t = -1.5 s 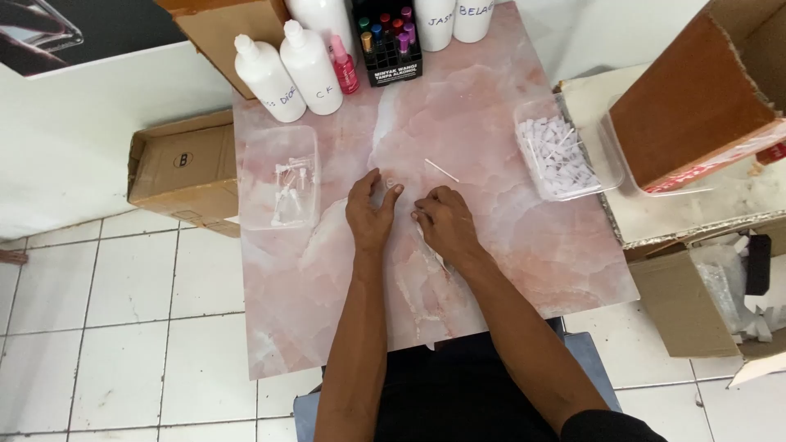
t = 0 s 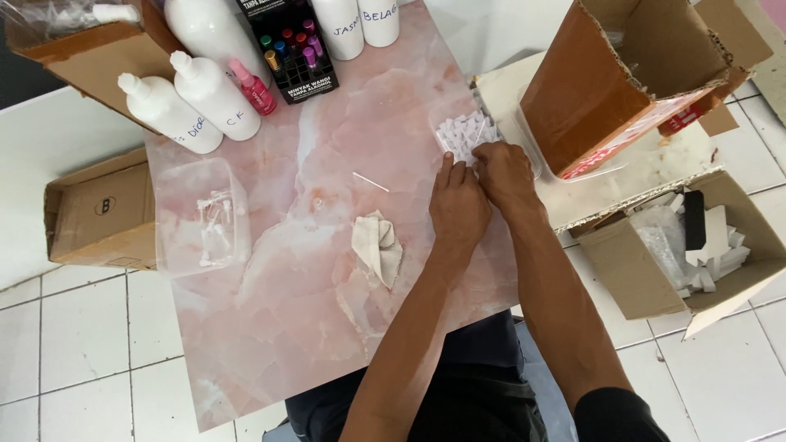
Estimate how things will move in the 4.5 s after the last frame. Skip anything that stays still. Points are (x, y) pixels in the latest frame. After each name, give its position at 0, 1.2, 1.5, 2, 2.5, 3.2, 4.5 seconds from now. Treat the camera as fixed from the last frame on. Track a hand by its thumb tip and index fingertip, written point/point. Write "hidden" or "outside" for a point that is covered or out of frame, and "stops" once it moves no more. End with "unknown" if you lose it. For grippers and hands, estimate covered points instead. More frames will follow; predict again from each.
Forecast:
white vial cap with dip stick: hidden hidden (359, 170) (331, 185) (328, 184) (321, 172) (317, 174)
left hand: (475, 182)/(469, 170) (399, 155)/(402, 150) (295, 183)/(296, 175) (334, 214)/(293, 201) (327, 205)/(312, 200) (318, 201)/(308, 187) (315, 199)/(306, 187)
right hand: (482, 163)/(474, 157) (462, 132)/(468, 126) (361, 164)/(362, 150) (329, 180)/(332, 170) (326, 178)/(329, 169) (321, 174)/(318, 162) (318, 170)/(319, 160)

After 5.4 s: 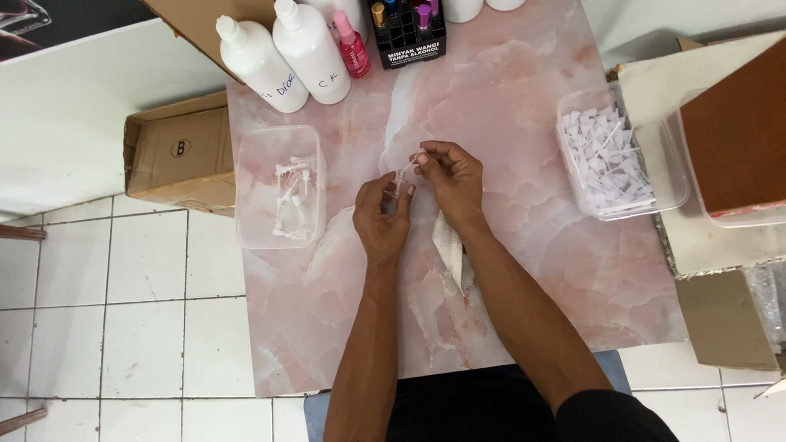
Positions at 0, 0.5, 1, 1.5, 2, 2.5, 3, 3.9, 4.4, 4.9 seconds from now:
right hand: (418, 155)/(420, 144) (423, 156)/(422, 144) (423, 156)/(421, 143) (417, 159)/(418, 147) (417, 158)/(418, 147) (420, 156)/(416, 146) (418, 156)/(416, 145) (418, 155)/(420, 142) (415, 157)/(416, 145) (411, 162)/(407, 155)

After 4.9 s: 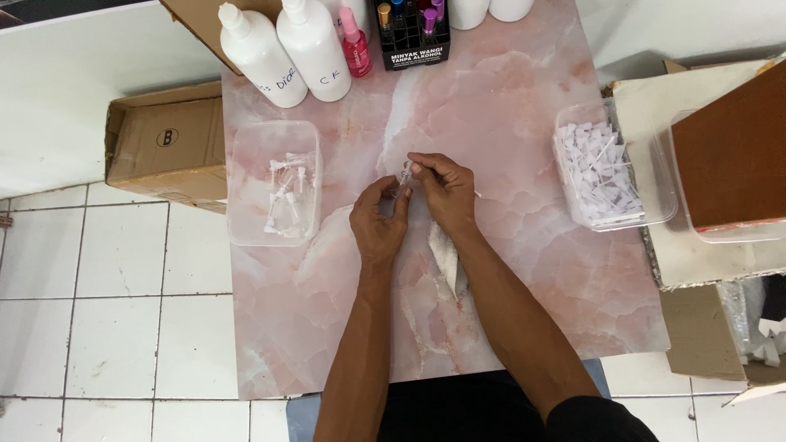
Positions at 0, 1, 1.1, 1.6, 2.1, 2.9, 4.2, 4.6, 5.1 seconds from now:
small clear vial: (403, 179) (403, 181) (403, 181) (406, 183) (409, 184) (409, 185) (405, 182) (405, 183) (359, 160)
white vial cap with dip stick: (408, 165) (408, 170) (408, 169) (412, 169) (413, 173) (414, 176) (410, 174) (409, 172) (355, 156)
left hand: (408, 189)/(395, 178) (406, 188)/(395, 177) (402, 188)/(395, 176) (415, 192)/(402, 176) (409, 190)/(401, 177) (414, 191)/(405, 180) (409, 184)/(400, 178) (409, 191)/(402, 178) (307, 200)/(310, 191)
right hand: (412, 164)/(408, 156) (410, 167)/(407, 162) (412, 166)/(408, 161) (414, 166)/(410, 161) (414, 165)/(415, 162) (408, 174)/(410, 168) (407, 177)/(409, 160) (401, 183)/(405, 163) (349, 168)/(350, 147)

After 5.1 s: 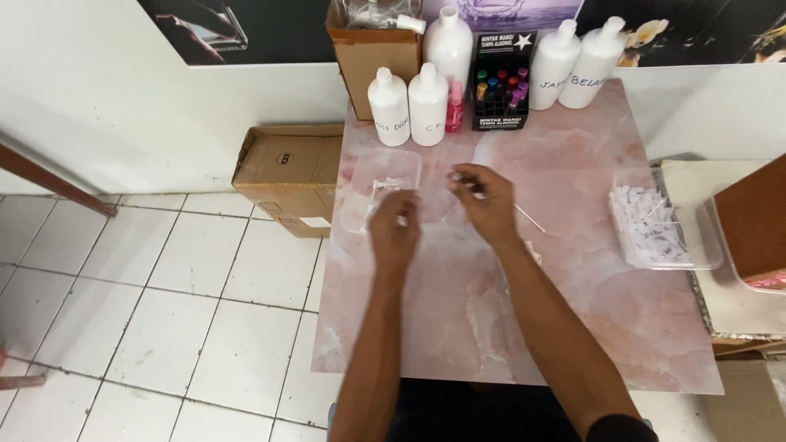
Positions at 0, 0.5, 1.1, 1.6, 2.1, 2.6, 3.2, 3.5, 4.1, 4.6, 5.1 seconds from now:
left hand: (411, 202)/(418, 194) (379, 208)/(379, 209) (372, 214)/(376, 210) (379, 213)/(377, 201) (551, 203)/(554, 196) outside outside outside outside outside outside
right hand: (448, 184)/(452, 168) (393, 200)/(389, 201) (386, 208)/(387, 219) (410, 211)/(408, 211) (626, 211)/(630, 202) outside outside outside outside outside outside

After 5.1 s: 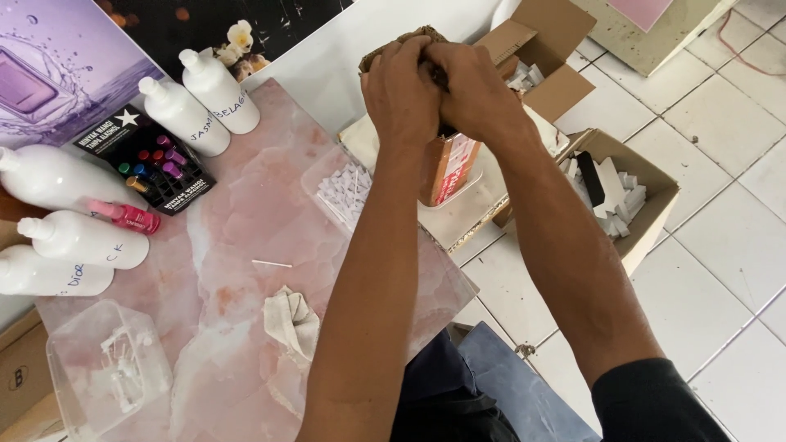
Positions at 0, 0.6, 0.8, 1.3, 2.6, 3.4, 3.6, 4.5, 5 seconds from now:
off-white cloth: (291, 322) (291, 322) (291, 322) (291, 322) (256, 309) (219, 300) (226, 288) (224, 305) (217, 297)
small clear vial: hidden (404, 42) (338, 66) (204, 280) (216, 304) (212, 302) (211, 302) hidden hidden
left hand: (420, 67)/(432, 43) (401, 43)/(393, 17) (328, 73)/(329, 57) (207, 286)/(198, 278) (221, 303)/(204, 302) (222, 304)/(209, 299) (220, 304)/(205, 298) (222, 305)/(215, 300) (223, 307)/(212, 299)
right hand: (442, 84)/(430, 84) (416, 51)/(393, 36) (345, 75)/(336, 60) (207, 274)/(198, 272) (253, 307)/(255, 303) (215, 300)/(215, 290) (224, 282)/(225, 277) (217, 296)/(209, 294) (216, 292)/(210, 294)

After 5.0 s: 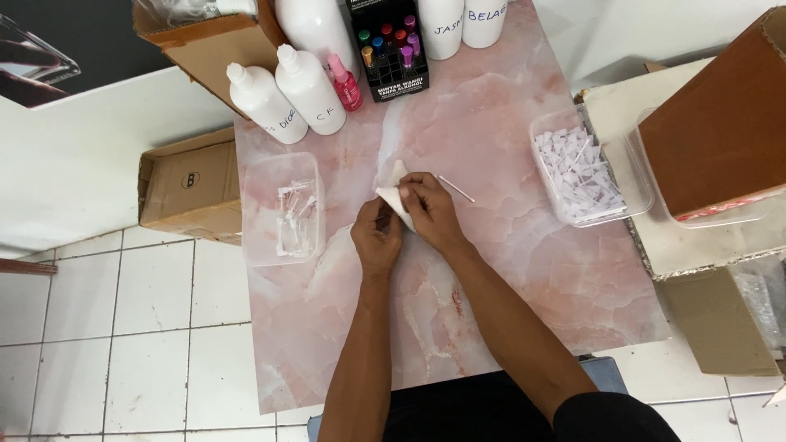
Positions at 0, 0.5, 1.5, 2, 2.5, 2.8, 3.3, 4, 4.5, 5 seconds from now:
off-white cloth: (397, 199) (417, 188) (406, 215) (398, 220) (400, 218) (400, 221) (402, 223) (390, 226) (388, 216) (388, 218)
left hand: (396, 210)/(392, 198) (389, 205)/(384, 194) (385, 209)/(386, 197) (395, 208)/(391, 203) (390, 210)/(395, 203) (395, 211)/(399, 200) (397, 212)/(396, 200) (375, 207)/(370, 195) (367, 206)/(385, 213) (365, 205)/(384, 211)
right hand: (401, 194)/(395, 193) (438, 164)/(429, 179) (435, 173)/(406, 205) (409, 196)/(394, 195) (402, 202)/(399, 180) (403, 198)/(401, 192) (404, 199)/(399, 198) (392, 211)/(379, 202) (394, 205)/(386, 197) (388, 215)/(385, 203)

